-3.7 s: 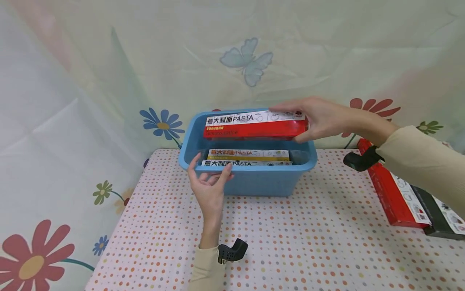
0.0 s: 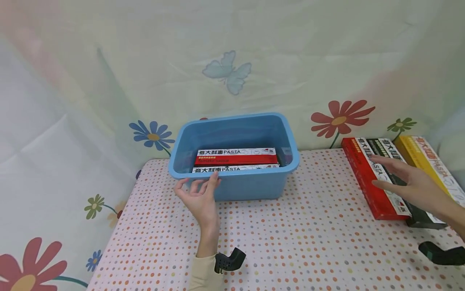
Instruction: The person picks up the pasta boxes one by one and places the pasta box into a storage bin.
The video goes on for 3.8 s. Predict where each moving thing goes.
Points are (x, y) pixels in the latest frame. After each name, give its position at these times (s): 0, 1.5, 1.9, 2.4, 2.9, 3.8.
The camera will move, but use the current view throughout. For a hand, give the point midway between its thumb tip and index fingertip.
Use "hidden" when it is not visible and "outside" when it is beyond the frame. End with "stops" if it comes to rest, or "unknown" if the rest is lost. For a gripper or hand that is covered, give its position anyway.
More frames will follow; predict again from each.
red pasta box: (373, 177) (366, 175) (365, 176) (367, 176) (333, 154) (245, 139)
right hand: (381, 169) (389, 193) (388, 195) (395, 192) (368, 179) (282, 142)

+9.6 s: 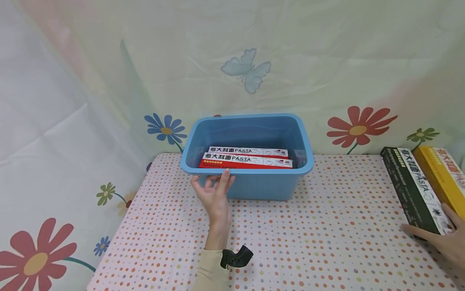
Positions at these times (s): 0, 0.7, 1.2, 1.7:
black pasta box: (416, 191) (393, 183) (347, 145) (261, 123)
right hand: (437, 217) (430, 207) (384, 167) (298, 123)

